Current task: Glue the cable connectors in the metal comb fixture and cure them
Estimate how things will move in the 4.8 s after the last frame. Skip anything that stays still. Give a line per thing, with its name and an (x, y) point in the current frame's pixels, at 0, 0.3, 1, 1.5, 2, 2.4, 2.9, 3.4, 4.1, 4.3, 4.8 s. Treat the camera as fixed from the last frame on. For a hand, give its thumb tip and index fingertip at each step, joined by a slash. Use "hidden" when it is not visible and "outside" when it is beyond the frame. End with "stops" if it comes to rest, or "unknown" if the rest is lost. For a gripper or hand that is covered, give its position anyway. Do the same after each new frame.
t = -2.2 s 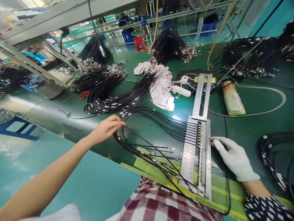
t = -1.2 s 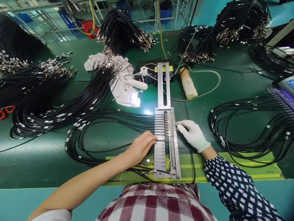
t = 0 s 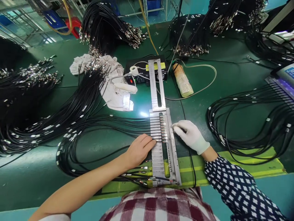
black cable with metal connector: hidden hidden (129, 166) (113, 173) (133, 156) (134, 164) (122, 152) (123, 152) (123, 151) (122, 151) (117, 153)
left hand: (152, 145)/(156, 143) (147, 146)/(156, 143) (135, 167)/(135, 167) (120, 173)/(117, 178) (146, 155)/(149, 154) (154, 154)/(159, 150) (144, 147)/(154, 142) (143, 150)/(154, 144) (146, 150)/(154, 145) (143, 150)/(153, 144) (133, 162)/(135, 159)
right hand: (175, 128)/(172, 129) (174, 127)/(172, 129) (177, 135)/(173, 134) (176, 135)/(173, 134) (177, 134)/(173, 135) (176, 134)/(173, 135) (176, 134)/(173, 135) (176, 134)/(173, 135) (176, 133)/(173, 135) (176, 133)/(173, 135) (177, 137)/(173, 135)

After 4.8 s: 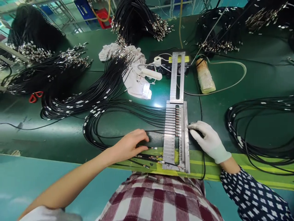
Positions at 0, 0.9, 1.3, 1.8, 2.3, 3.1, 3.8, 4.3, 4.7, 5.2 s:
metal comb fixture: (176, 115) (176, 115) (176, 115) (176, 115) (175, 109) stops
black cable with metal connector: hidden hidden hidden hidden hidden (135, 150) (139, 131) (139, 130) (139, 130) hidden
left hand: (148, 144)/(150, 141) (162, 137)/(168, 137) (164, 137)/(169, 137) (165, 140)/(174, 138) (170, 133)/(176, 131) (145, 151)/(144, 152) (160, 132)/(165, 131) (161, 132)/(166, 131) (160, 132)/(167, 132) (153, 144)/(155, 142)
right hand: (192, 130)/(188, 128) (192, 129)/(188, 129) (191, 129)/(189, 130) (185, 130)/(184, 121) (184, 120)/(181, 111) (184, 124)/(184, 116) stops

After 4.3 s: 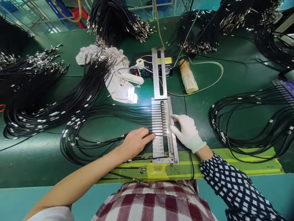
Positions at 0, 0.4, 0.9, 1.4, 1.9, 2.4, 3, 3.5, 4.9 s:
black cable with metal connector: hidden hidden (128, 155) (115, 154) (125, 143) (126, 142) (126, 142) (126, 142) hidden
black cable with metal connector: hidden hidden hidden (136, 160) (136, 160) (136, 160) (136, 160) (137, 157) (128, 145)
left hand: (148, 137)/(153, 135) (148, 137)/(155, 136) (141, 152)/(143, 148) (132, 154)/(130, 154) (155, 138)/(157, 139) (155, 140)/(158, 139) (150, 145)/(158, 140) (150, 155)/(154, 155) (148, 143)/(155, 143)

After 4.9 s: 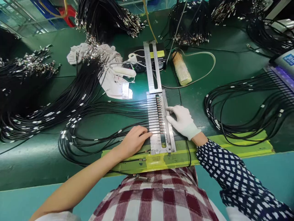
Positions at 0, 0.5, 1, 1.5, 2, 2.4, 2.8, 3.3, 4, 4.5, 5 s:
left hand: (145, 135)/(152, 134) (145, 135)/(152, 134) (142, 137)/(149, 134) (164, 134)/(158, 141) (159, 131)/(158, 140) (155, 131)/(162, 127) (154, 132)/(164, 126) (156, 131)/(159, 133) (156, 130)/(160, 131) (155, 131)/(160, 129) (149, 133)/(153, 132)
right hand: (168, 116)/(166, 110) (168, 116)/(167, 111) (165, 126)/(164, 131) (165, 131)/(164, 134) (162, 132)/(163, 136) (164, 128)/(166, 133) (165, 126)/(167, 131) (166, 126)/(167, 131) (166, 126)/(167, 131) (165, 127)/(166, 132) (174, 119)/(171, 119)

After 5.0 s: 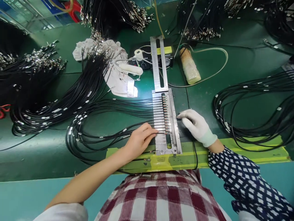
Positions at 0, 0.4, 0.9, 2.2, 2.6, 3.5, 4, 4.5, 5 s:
black cable with metal connector: (142, 153) (142, 153) (142, 153) (131, 143) (131, 141) (129, 144) hidden hidden hidden
black cable with metal connector: (130, 160) (130, 160) (130, 160) (130, 160) (130, 160) (130, 160) (124, 145) (133, 143) (133, 142)
left hand: (154, 133)/(158, 133) (155, 135)/(159, 135) (152, 136)/(160, 135) (157, 139)/(160, 138) (156, 137)/(159, 136) (149, 142)/(159, 138) (138, 147)/(141, 147) (158, 141)/(160, 142) (156, 144)/(163, 142)

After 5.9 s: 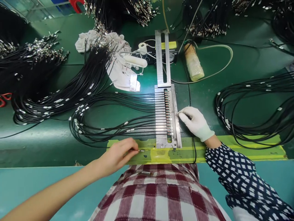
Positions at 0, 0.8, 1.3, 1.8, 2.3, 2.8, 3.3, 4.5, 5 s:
black cable with metal connector: (122, 151) (108, 125) (132, 139) (131, 139) (131, 138) (131, 138) hidden hidden hidden
tape-wrapped sleeve: (193, 63) (193, 63) (193, 63) (193, 63) (193, 63) (193, 63) (195, 56) (181, 125) (197, 111)
glue syringe with green cap and hose: (188, 45) (188, 45) (188, 45) (188, 45) (188, 45) (188, 45) (191, 41) (219, 97) (272, 94)
left hand: (137, 151)/(138, 154) (114, 128)/(112, 128) (159, 140)/(164, 138) (151, 139)/(160, 137) (154, 140)/(162, 138) (157, 143)/(165, 139) (167, 145)/(171, 138) (170, 144)/(171, 125) (177, 110)/(186, 115)
right hand: (179, 114)/(179, 118) (179, 114)/(179, 119) (180, 114)/(179, 119) (180, 114)/(178, 119) (179, 114)/(179, 119) (179, 114)/(179, 119) (188, 62)/(197, 55) (226, 88)/(199, 90) outside/(267, 77)

